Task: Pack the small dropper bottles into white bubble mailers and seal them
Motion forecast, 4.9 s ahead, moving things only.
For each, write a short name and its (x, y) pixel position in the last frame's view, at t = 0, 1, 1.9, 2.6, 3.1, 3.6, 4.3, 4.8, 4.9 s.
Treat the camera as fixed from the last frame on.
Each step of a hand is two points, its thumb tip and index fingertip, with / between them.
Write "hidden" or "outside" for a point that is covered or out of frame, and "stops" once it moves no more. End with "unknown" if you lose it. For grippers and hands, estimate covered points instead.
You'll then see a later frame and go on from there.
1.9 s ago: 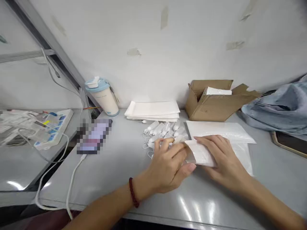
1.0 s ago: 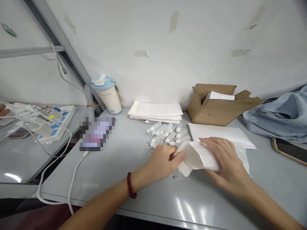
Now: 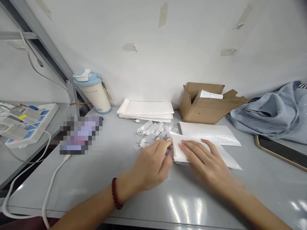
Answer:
white bubble mailer: (204, 152) (235, 171) (222, 133) (216, 129) stops
white bubble mailer: (146, 107) (146, 107) (146, 107) (147, 105) (188, 125) (185, 138) (206, 164) (210, 155) (209, 155)
left hand: (170, 152)/(174, 150) (178, 159)/(187, 156) (189, 130)/(187, 127) (159, 112)/(162, 113) (149, 115)/(149, 110) (156, 139)/(162, 133) (175, 156)/(163, 168) (143, 129)/(143, 129) (144, 129)/(142, 131)
right hand: (195, 155)/(180, 147) (205, 175)/(187, 167) (215, 140)/(204, 132) (195, 143)/(198, 125) (223, 139)/(209, 128) (205, 150)/(204, 124) (196, 171)/(184, 145) (196, 162)/(188, 136) (195, 163)/(187, 137)

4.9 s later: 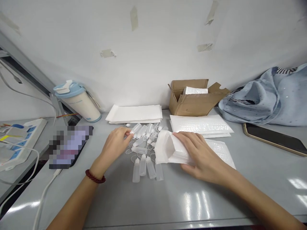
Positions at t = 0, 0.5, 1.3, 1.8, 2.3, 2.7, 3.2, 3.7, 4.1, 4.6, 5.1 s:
white bubble mailer: (195, 151) (196, 153) (195, 156) (197, 144) (195, 148) (196, 149) (196, 150) stops
small dropper bottle: (136, 129) (145, 127) hidden hidden hidden hidden hidden hidden hidden hidden hidden
small dropper bottle: (143, 165) (143, 165) (143, 165) (143, 165) (143, 165) (144, 162) (136, 139) (156, 145) hidden hidden hidden
left hand: (133, 133)/(133, 135) (140, 134)/(139, 134) (157, 147)/(160, 147) (145, 172)/(145, 160) (143, 152)/(144, 154) (143, 166)/(146, 162) (134, 138)/(136, 134) (154, 147)/(151, 143) (161, 152)/(160, 148) (162, 166)/(173, 167) (136, 148)/(135, 152)
right hand: (184, 161)/(173, 136) (182, 158)/(172, 136) (182, 163)/(170, 138) (187, 152)/(179, 129) (185, 155)/(177, 133) (184, 156)/(175, 134) (183, 156)/(174, 135) (183, 157)/(173, 136) (183, 161)/(171, 140) (179, 163)/(168, 143) (184, 155)/(175, 134)

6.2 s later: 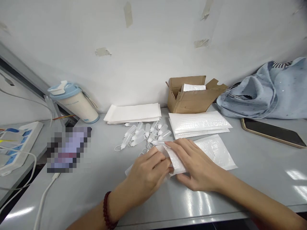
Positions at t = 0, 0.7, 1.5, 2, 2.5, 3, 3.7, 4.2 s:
white bubble mailer: (197, 155) (198, 159) (198, 162) (197, 159) (190, 153) (198, 150) (209, 156) (207, 143)
left hand: (167, 166)/(168, 172) (166, 166)/(166, 182) (166, 162)/(163, 174) (161, 152)/(162, 152) (156, 142)/(155, 157) (162, 158)/(172, 151) (162, 156)/(168, 156) (166, 146)/(159, 152)
right hand: (180, 171)/(165, 146) (179, 175)/(163, 149) (181, 180)/(162, 152) (181, 173)/(166, 146) (181, 157)/(166, 149) (184, 153)/(172, 148) (186, 160)/(176, 161) (183, 157)/(176, 153)

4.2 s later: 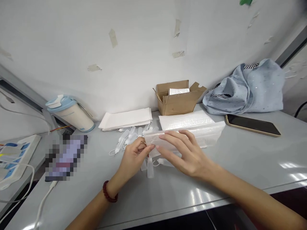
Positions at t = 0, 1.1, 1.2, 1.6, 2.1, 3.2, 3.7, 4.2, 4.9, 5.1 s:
white bubble mailer: (185, 137) (188, 118) stops
white bubble mailer: (126, 119) (126, 119) (126, 119) (126, 119) (123, 117) (134, 143) (174, 163) (173, 158) (175, 153) (175, 150)
small dropper bottle: (127, 169) (127, 169) (127, 169) (127, 169) (127, 169) (127, 169) (127, 169) (127, 169) (135, 143) hidden
left hand: (153, 145)/(147, 151) (151, 121)/(152, 123) (142, 120)/(143, 121) (136, 121)/(137, 121) (126, 121)/(129, 121) (111, 138)/(114, 138) (149, 164)/(154, 158) (136, 157)/(130, 166) (127, 138)/(124, 134) (142, 147)/(142, 149)
right hand: (166, 152)/(158, 148) (185, 123)/(180, 121) (187, 123)/(180, 121) (186, 123)/(181, 121) (173, 129)/(177, 119) (162, 168)/(151, 145) (161, 186)/(148, 151) (169, 169)/(153, 148) (170, 162)/(156, 139) (168, 158)/(157, 136)

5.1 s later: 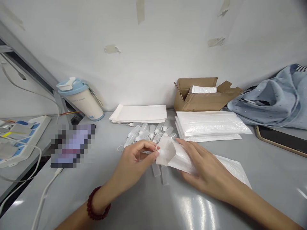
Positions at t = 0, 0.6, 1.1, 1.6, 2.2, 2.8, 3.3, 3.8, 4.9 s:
white bubble mailer: (202, 165) (202, 167) (206, 169) (206, 166) (204, 168) (204, 170) (207, 170) (205, 170) (202, 172)
small dropper bottle: (130, 139) (132, 139) (132, 140) (143, 140) (151, 157) hidden hidden hidden hidden
left hand: (159, 152)/(157, 154) (155, 148)/(158, 148) (132, 142)/(129, 138) (144, 139)/(140, 128) (154, 158)/(153, 151) (162, 165)/(158, 165) (164, 170)/(171, 182) (155, 151)/(160, 152) (127, 142)/(126, 147)
right hand: (185, 168)/(175, 141) (183, 169)/(174, 145) (182, 167)/(175, 143) (181, 164)/(175, 142) (181, 168)/(172, 146) (182, 174)/(169, 153) stops

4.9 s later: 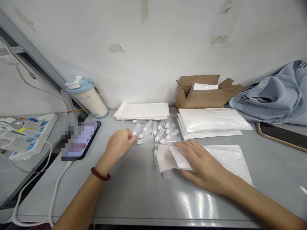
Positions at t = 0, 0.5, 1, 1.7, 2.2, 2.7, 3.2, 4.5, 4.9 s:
white bubble mailer: (204, 162) (205, 159) (207, 160) (206, 161) (205, 163) (203, 160) (206, 155) (207, 153) (210, 155)
small dropper bottle: (137, 129) (162, 151) hidden hidden hidden hidden hidden hidden hidden
left hand: (131, 137)/(130, 142) (150, 152)/(146, 156) (168, 157)/(167, 166) (167, 161)/(167, 169) (179, 197)/(165, 184) (158, 162)/(160, 172) (162, 155)/(168, 157) (173, 167)/(181, 160) (167, 156)/(175, 151)
right hand: (184, 165)/(171, 145) (183, 161)/(174, 142) (182, 166)/(171, 146) (181, 168)/(170, 146) (182, 170)/(169, 148) (181, 161)/(170, 147) (186, 155)/(173, 143) (193, 159)/(179, 153) (192, 168)/(178, 159)

